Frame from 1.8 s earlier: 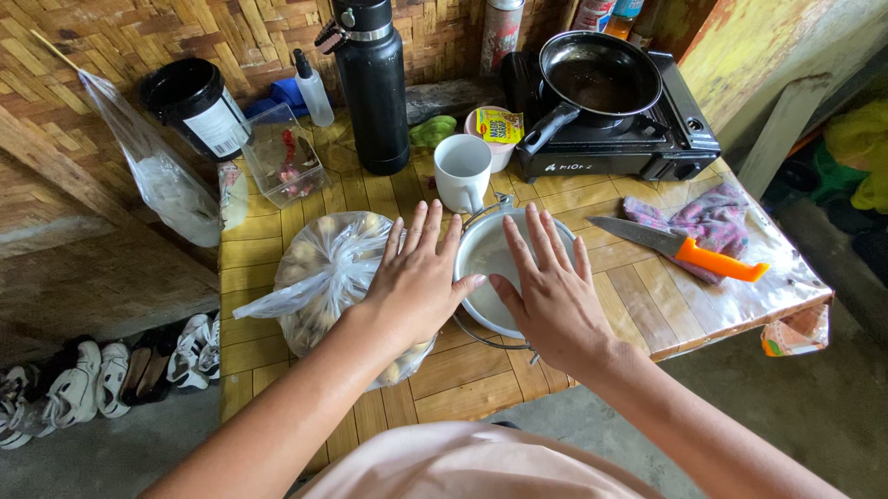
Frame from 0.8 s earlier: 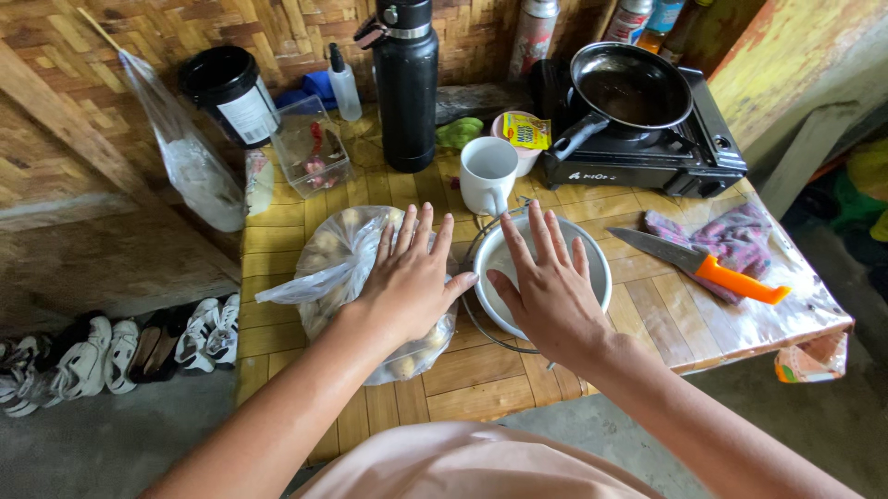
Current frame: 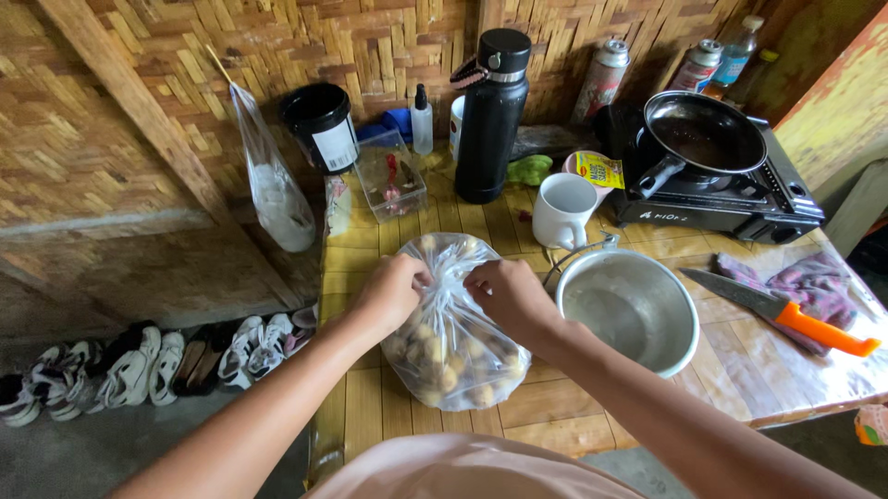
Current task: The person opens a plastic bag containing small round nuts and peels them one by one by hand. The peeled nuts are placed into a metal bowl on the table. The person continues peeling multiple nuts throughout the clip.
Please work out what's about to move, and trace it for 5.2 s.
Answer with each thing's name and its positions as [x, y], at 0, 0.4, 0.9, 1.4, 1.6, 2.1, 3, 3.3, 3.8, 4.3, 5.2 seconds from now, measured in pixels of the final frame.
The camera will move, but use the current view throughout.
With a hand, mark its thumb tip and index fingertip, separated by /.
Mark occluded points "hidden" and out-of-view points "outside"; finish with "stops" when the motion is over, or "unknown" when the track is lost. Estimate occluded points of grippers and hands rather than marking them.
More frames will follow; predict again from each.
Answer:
clear plastic bag of small round nuts: [451, 328] [427, 323] [426, 324] [431, 323] [429, 317] [431, 316] [429, 315] [424, 308] stops
left hand: [409, 291]/[426, 283] [404, 278]/[430, 267] [405, 264]/[402, 293] [426, 272]/[423, 264] [410, 255]/[412, 254] [411, 259]/[415, 254] [403, 244]/[403, 247] [352, 231]/[364, 236] [408, 284]/[415, 270] [383, 291]/[417, 270] [375, 267]/[395, 234]
right hand: [471, 289]/[468, 284] [432, 313]/[432, 283] [411, 315]/[430, 295] [430, 279]/[442, 258] [442, 282]/[447, 265] [438, 280]/[448, 265] [437, 283]/[459, 281] [471, 327]/[478, 332] [470, 301]/[446, 278] [441, 273]/[454, 259] [502, 339]/[502, 306]

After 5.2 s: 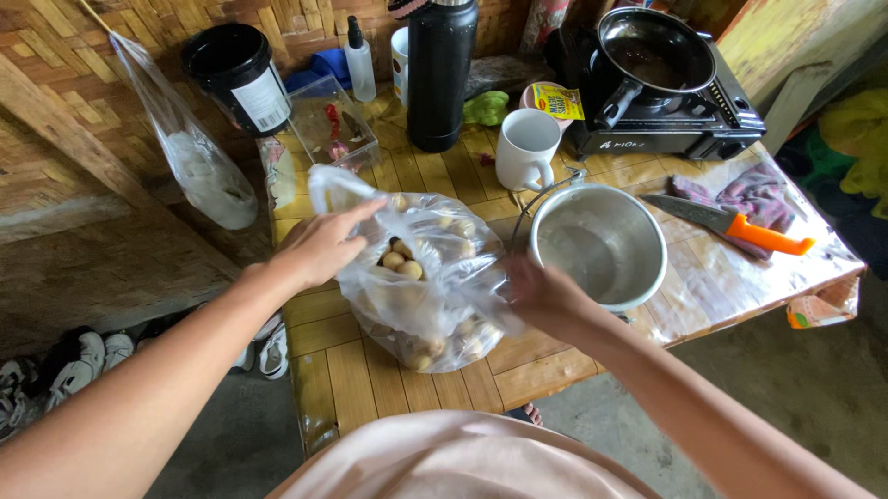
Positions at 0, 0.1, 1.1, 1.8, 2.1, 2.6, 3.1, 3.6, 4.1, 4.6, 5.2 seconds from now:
small round tan nut: hidden hidden hidden hidden hidden [455, 209] [454, 203] [456, 201] [460, 192] [451, 180] [412, 179]
left hand: [358, 241]/[377, 203] [379, 232]/[388, 185] [379, 279]/[374, 212] [362, 219]/[362, 218] [427, 242]/[431, 243] [459, 228]/[460, 184] [457, 232]/[469, 179] [456, 228]/[473, 178] [460, 209]/[464, 166] [430, 164]/[446, 168] [387, 167]/[412, 179]
right hand: [504, 307]/[500, 272] [500, 253]/[470, 212] [468, 263]/[454, 206] [466, 246]/[475, 236] [452, 254]/[462, 237] [486, 211]/[481, 205] [482, 207]/[481, 201] [479, 207]/[483, 199] [492, 197]/[490, 199] [494, 166]/[492, 169] [490, 173]/[483, 182]

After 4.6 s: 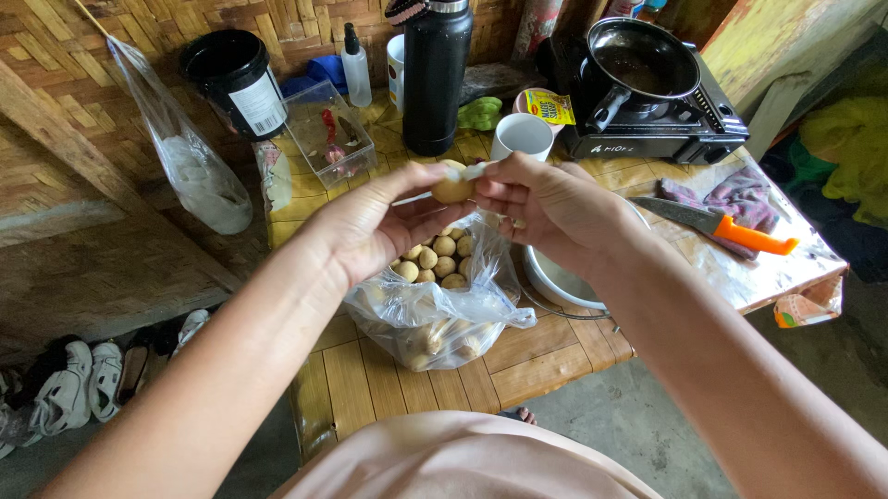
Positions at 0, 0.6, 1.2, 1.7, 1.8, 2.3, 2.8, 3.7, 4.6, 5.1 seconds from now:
small round tan nut: [451, 182] [413, 182] [418, 203] [429, 210] [427, 214] [439, 201] [431, 206] [433, 182] [439, 179] [435, 173]
left hand: [431, 166]/[445, 170] [390, 170]/[412, 182] [402, 193]/[415, 194] [426, 194]/[430, 201] [427, 196]/[429, 201] [433, 190]/[437, 192] [443, 208]/[438, 194] [425, 175]/[433, 169] [426, 175]/[439, 166] [411, 166]/[432, 173]
right hand: [492, 168]/[490, 171] [488, 175]/[482, 184] [462, 193]/[455, 189] [453, 198]/[447, 174] [454, 203]/[451, 184] [469, 193]/[465, 184] [460, 201]/[458, 187] [462, 181]/[461, 167] [489, 158]/[475, 170] [479, 200]/[468, 189]

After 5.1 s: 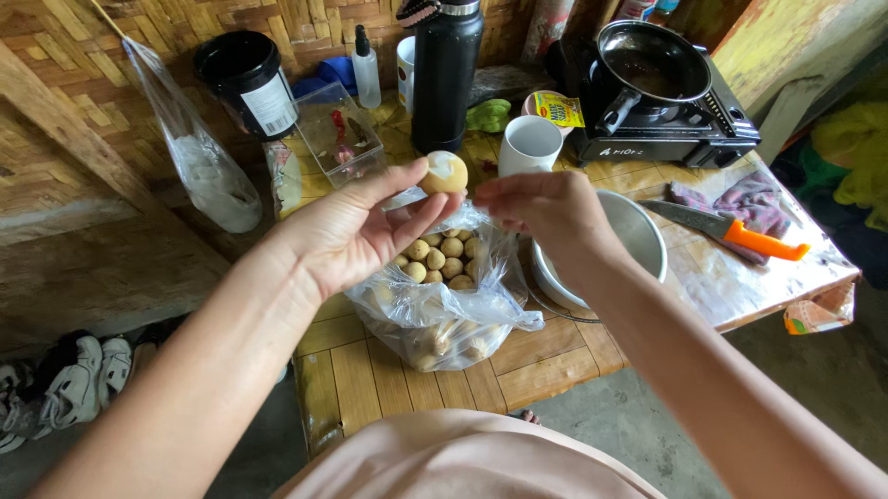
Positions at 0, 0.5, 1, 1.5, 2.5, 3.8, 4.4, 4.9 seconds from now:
small round tan nut: [444, 173] [442, 182] [449, 186] [448, 183] [423, 202] [424, 222] [449, 209] [457, 209]
left hand: [421, 166]/[440, 173] [431, 186]/[431, 163] [438, 189]/[439, 170] [422, 171]/[436, 176] [412, 182]/[423, 195] [419, 205]/[425, 211] [443, 195]/[442, 205] [445, 197]/[448, 204]
right hand: [486, 201]/[476, 190] [468, 184]/[465, 173] [475, 188]/[480, 182] [493, 168]/[493, 176] [476, 210]/[472, 206] [482, 197]/[476, 209] [471, 204]/[465, 196] [481, 196]/[478, 203]

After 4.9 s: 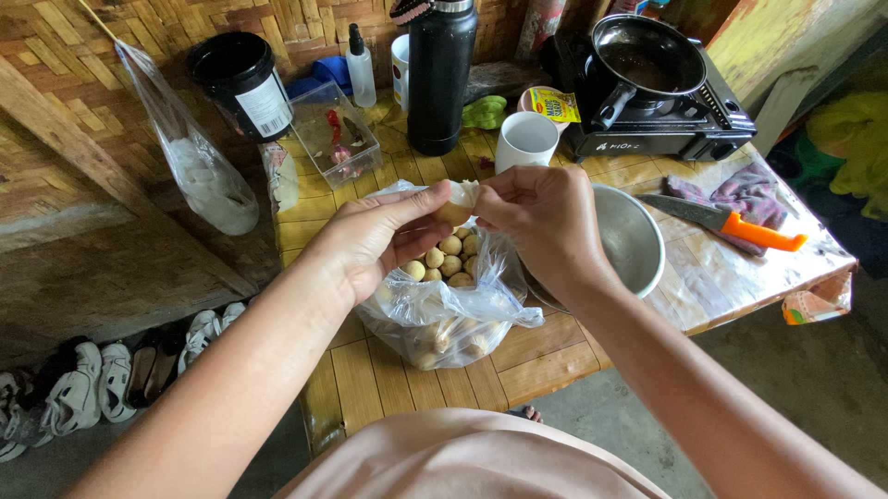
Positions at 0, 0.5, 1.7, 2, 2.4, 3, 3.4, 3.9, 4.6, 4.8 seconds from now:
small round tan nut: [454, 204] [447, 203] [428, 206] [426, 214] [431, 224] [434, 224] [438, 216] [435, 224] [449, 207] [439, 176]
left hand: [442, 191]/[444, 199] [426, 183]/[443, 203] [411, 182]/[434, 209] [415, 187]/[428, 202] [430, 198]/[434, 211] [431, 208]/[437, 210] [424, 194]/[436, 201] [439, 201]/[438, 202] [434, 200]/[446, 188] [411, 166]/[430, 159]
right hand: [477, 190]/[475, 197] [499, 181]/[482, 195] [477, 216]/[468, 218] [468, 191]/[456, 193] [457, 213]/[452, 207] [469, 224]/[466, 214] [478, 197]/[469, 203] [458, 211]/[457, 203] [481, 186]/[473, 186] [499, 190]/[494, 186]

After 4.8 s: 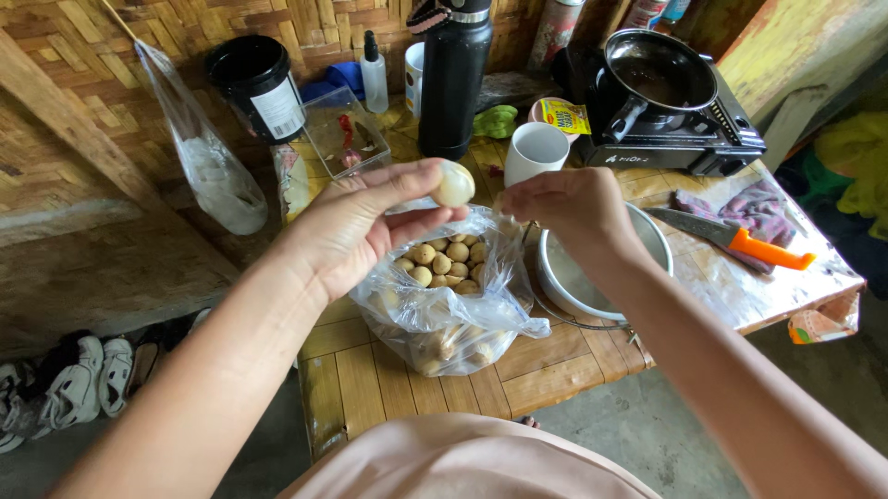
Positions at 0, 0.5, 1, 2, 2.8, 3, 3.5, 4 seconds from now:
small round tan nut: [451, 184] [443, 194] [453, 205] [469, 170] [461, 182] [459, 180] [452, 184] [468, 180]
left hand: [425, 173]/[443, 168] [428, 173]/[435, 187] [453, 182]/[454, 179] [439, 156]/[462, 168] [447, 165]/[459, 178] [439, 159]/[470, 179] [438, 162]/[449, 176] [464, 170]/[466, 172]
right hand: [508, 200]/[504, 196] [487, 184]/[473, 181] [485, 203]/[481, 193] [531, 152]/[515, 160] [517, 178]/[501, 176] [514, 180]/[498, 173] [503, 226]/[495, 220] [494, 190]/[497, 176]

